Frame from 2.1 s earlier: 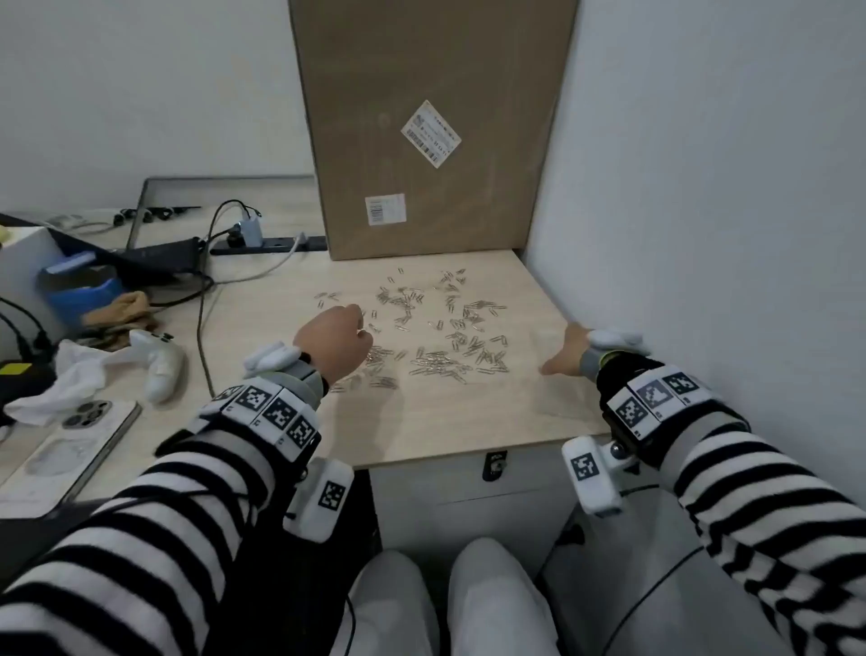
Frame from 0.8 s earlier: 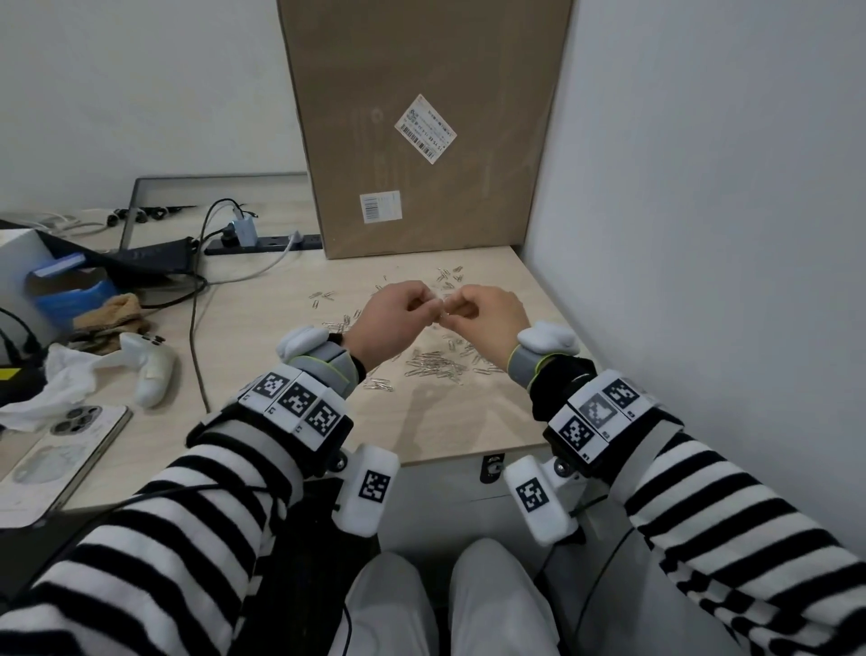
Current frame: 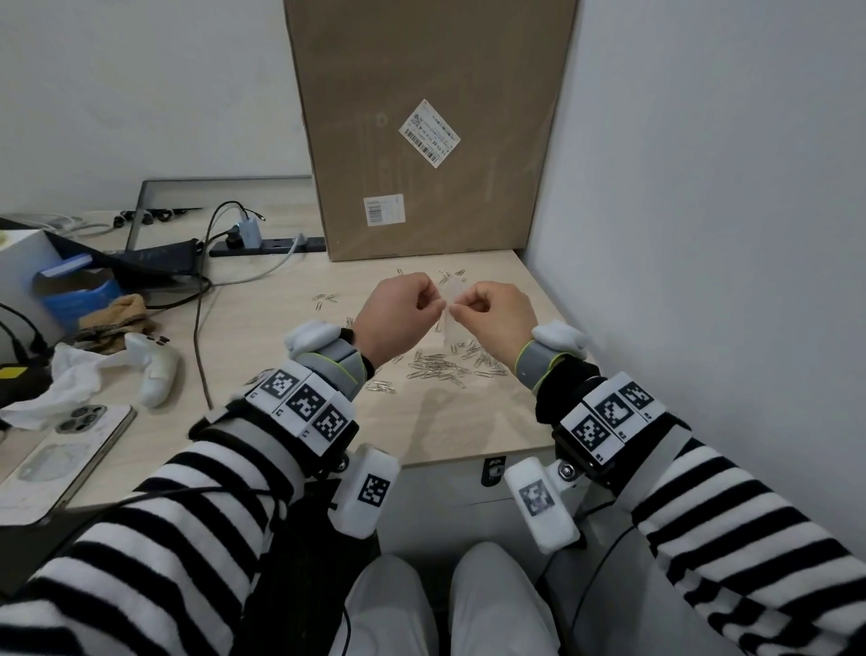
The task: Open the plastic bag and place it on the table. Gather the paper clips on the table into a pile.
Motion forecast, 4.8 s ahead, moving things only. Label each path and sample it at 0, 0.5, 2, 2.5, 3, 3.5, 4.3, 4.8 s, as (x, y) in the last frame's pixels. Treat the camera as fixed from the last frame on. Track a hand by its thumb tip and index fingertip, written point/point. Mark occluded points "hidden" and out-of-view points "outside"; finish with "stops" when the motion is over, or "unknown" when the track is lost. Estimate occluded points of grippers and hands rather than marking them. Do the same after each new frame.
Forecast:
small clear plastic bag: (448, 325) (461, 276) (265, 251) (265, 312) stops
pile of silver paper clips: (441, 358) (441, 358) (441, 358) (441, 358) (399, 343) (393, 354) (400, 321) (397, 299)
left hand: (437, 298)/(433, 307) (439, 302)/(420, 295) (244, 268)/(252, 262) (262, 340)/(268, 311) (394, 346)/(365, 361) (370, 353)/(381, 374) (352, 325)/(332, 325) (370, 294)/(359, 296)
right hand: (453, 306)/(454, 311) (457, 294)/(458, 297) (460, 327)/(457, 333) (501, 339)/(498, 329) (483, 367)/(486, 353) (463, 348)/(462, 365) (489, 341)/(517, 330) (452, 307)/(458, 302)

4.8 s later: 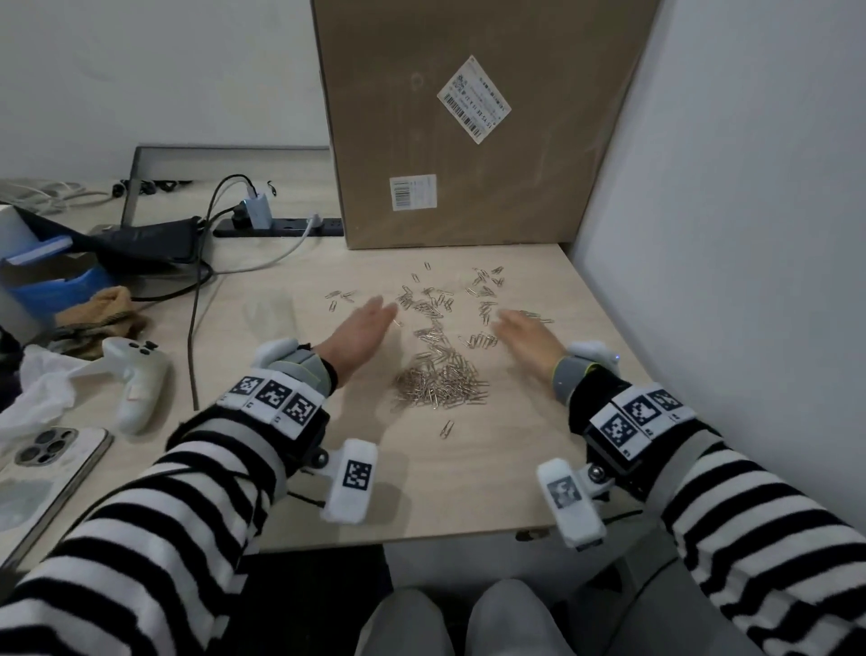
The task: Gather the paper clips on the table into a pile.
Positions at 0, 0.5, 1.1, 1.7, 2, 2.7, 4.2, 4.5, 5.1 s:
pile of silver paper clips: (441, 363) (441, 367) (441, 367) (440, 380) (440, 386) (440, 366) (424, 373) (441, 366) (437, 367)
left hand: (393, 304)/(380, 300) (445, 314)/(444, 331) (391, 282)/(379, 286) (432, 247)/(425, 263) (459, 257)/(452, 285) (422, 302)/(433, 333) (422, 327)/(417, 352) (396, 321)/(396, 327) (370, 335)/(385, 325)
right hand: (492, 323)/(497, 314) (452, 332)/(454, 332) (475, 303)/(480, 293) (495, 274)/(511, 268) (463, 278)/(461, 270) (475, 324)/(462, 336) (431, 360)/(426, 333) (480, 344)/(493, 324) (473, 349)/(462, 341)

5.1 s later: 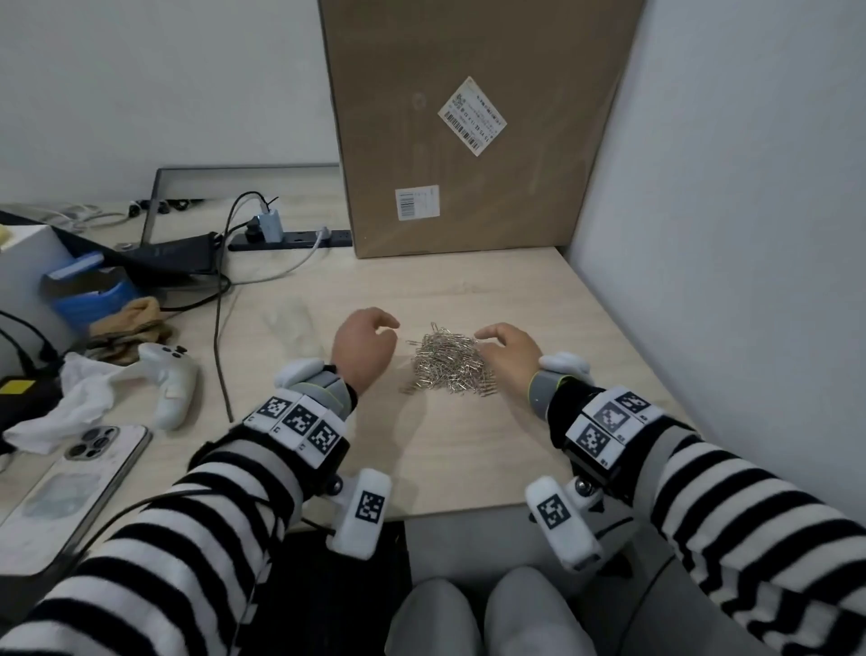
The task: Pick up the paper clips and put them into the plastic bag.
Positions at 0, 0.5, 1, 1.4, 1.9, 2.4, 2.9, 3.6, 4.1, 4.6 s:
small clear plastic bag: (291, 326) (290, 321) (418, 325) (431, 326) (418, 333) (422, 343) (432, 327) (428, 335) (413, 301) (407, 291)
small bunch of paper clips: hidden hidden hidden hidden hidden (465, 345) (448, 305) (432, 314) hidden hidden
left hand: (385, 334)/(398, 325) (303, 362)/(301, 375) (402, 338)/(401, 330) (411, 317)/(416, 320) (397, 329)/(396, 334) (404, 336)/(407, 339) (420, 313)/(423, 313) (413, 310)/(420, 309) (389, 273)/(392, 273) (391, 238)/(393, 248)
right hand: (482, 344)/(470, 337) (466, 343)/(445, 341) (418, 329)/(420, 338) (440, 328)/(441, 350) (448, 388)/(462, 347) (466, 350)/(464, 350) (449, 304)/(454, 299) (437, 298)/(430, 299) (427, 280)/(435, 297) (426, 248)/(423, 263)

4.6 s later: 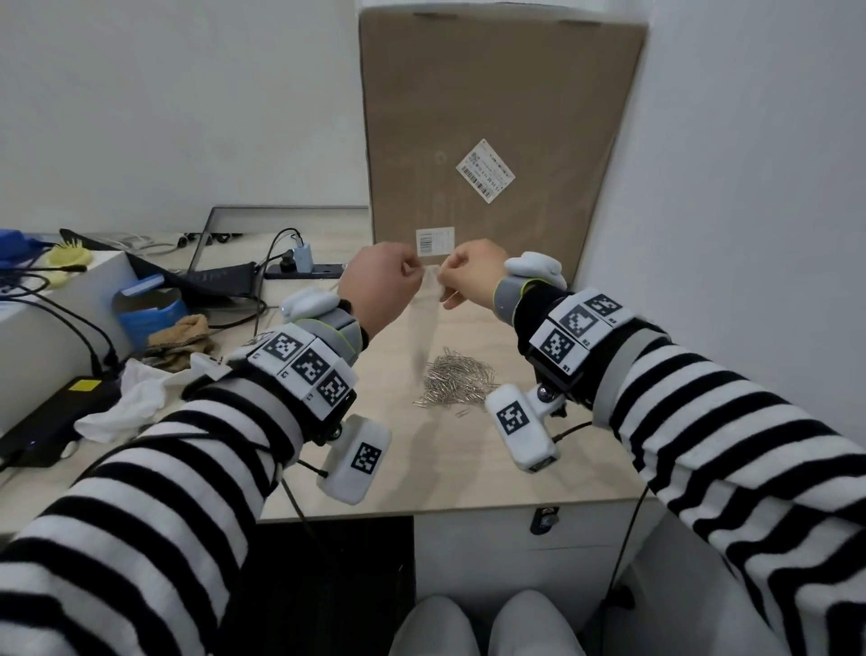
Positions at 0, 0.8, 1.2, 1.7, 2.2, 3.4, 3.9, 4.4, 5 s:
small clear plastic bag: (426, 314) (437, 337) (434, 344) (428, 346) (427, 342) (422, 329) (420, 342) (435, 355) (439, 359)
small bunch of paper clips: hidden hidden hidden hidden hidden hidden hidden (458, 370) (472, 337)
left hand: (417, 267)/(417, 275) (423, 283)/(422, 291) (407, 286)/(410, 296) (402, 294)/(408, 302) (419, 297)/(412, 300) (393, 284)/(398, 292) (411, 310)/(412, 317) (422, 332)/(426, 333) (426, 340)/(432, 343)
right hand: (445, 276)/(442, 287) (448, 288)/(437, 286) (444, 294)/(459, 308) (452, 289)/(462, 304) (453, 293)/(454, 306) (448, 301)/(454, 314) (452, 401)/(454, 361) (466, 375)/(456, 375) (474, 329)/(471, 327)

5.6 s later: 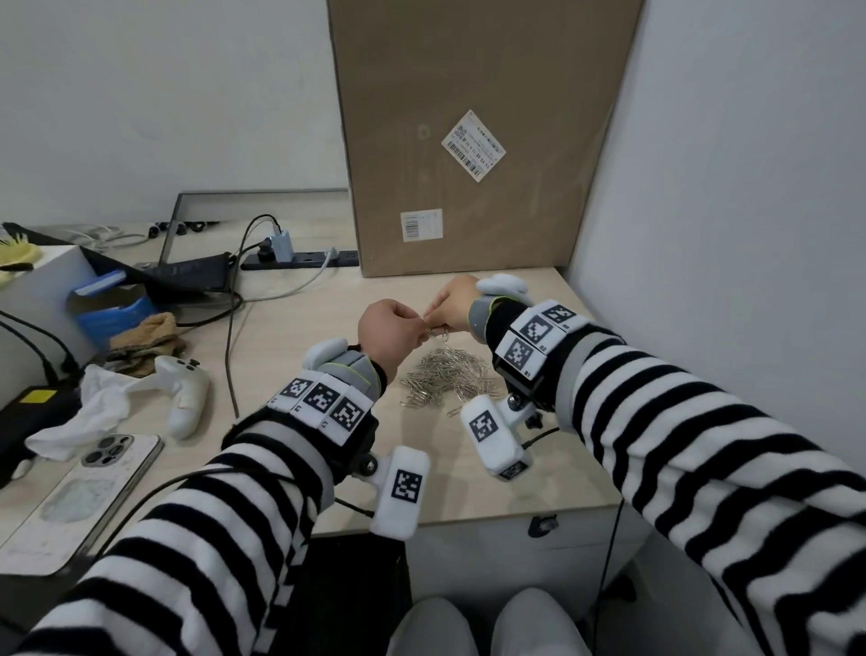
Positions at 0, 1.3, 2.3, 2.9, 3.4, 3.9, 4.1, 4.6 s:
small clear plastic bag: (417, 354) (360, 329) (400, 368) (417, 355) (396, 364) (398, 360) (394, 358) (367, 313)
small bunch of paper clips: hidden hidden (458, 356) (434, 298) (419, 323) hidden hidden hidden
left hand: (423, 326)/(420, 325) (355, 288)/(361, 287) (391, 334)/(394, 336) (415, 322)/(415, 324) (400, 320)/(402, 321) (397, 314)/(398, 311) (394, 307)/(394, 303) (327, 275)/(334, 270)
right hand: (421, 323)/(420, 318) (422, 356)/(442, 339) (459, 361)/(459, 363) (428, 290)/(432, 295) (421, 319)/(422, 319) (415, 296)/(408, 306) (413, 305)/(433, 309) (433, 285)/(432, 309)

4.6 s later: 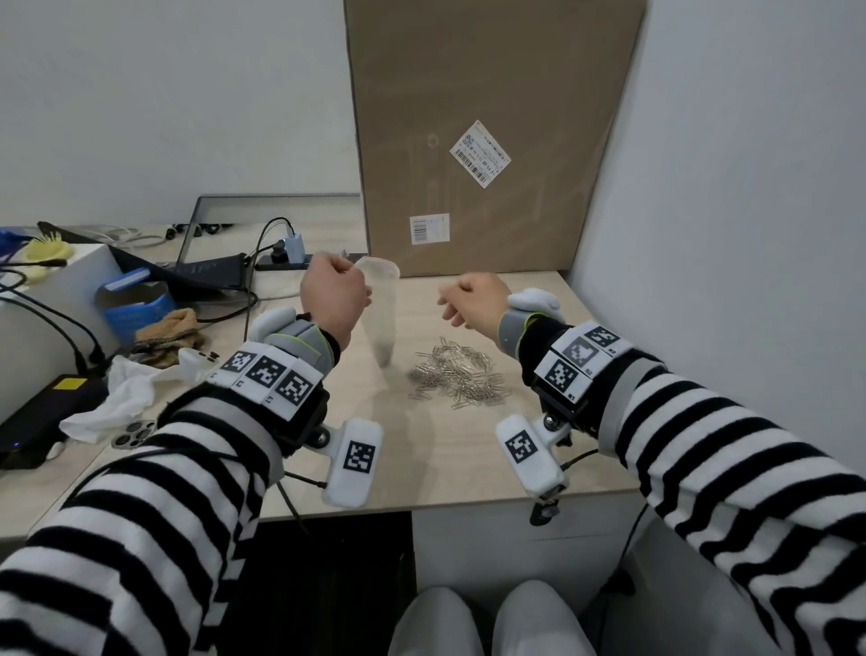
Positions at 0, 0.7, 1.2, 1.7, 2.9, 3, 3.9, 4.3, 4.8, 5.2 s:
small clear plastic bag: (380, 308) (391, 361) (390, 340) (380, 329) (406, 340) (412, 345) (440, 354) (444, 357) (435, 355) (428, 354)
pile of silver paper clips: (456, 373) (436, 370) (442, 358) (440, 368) (455, 371) (456, 372) (471, 374) stops
small bunch of paper clips: hidden hidden hidden hidden hidden hidden (476, 332) (456, 340) hidden hidden
left hand: (344, 273)/(351, 268) (374, 341)/(374, 344) (371, 318)/(371, 323) (365, 313)/(365, 319) (385, 317)/(384, 323) (394, 321)/(394, 328) (429, 328)/(429, 337) (434, 331)/(437, 337) (420, 330)/(421, 333) (408, 334)/(411, 338)
right hand: (443, 284)/(441, 305) (449, 372)/(452, 378) (416, 381)/(412, 387) (421, 352)/(433, 347) (449, 387)/(464, 354) (454, 388)/(464, 361) (478, 331)/(479, 336) (456, 332)/(459, 338) (433, 307)/(429, 326) (473, 378)/(500, 355)

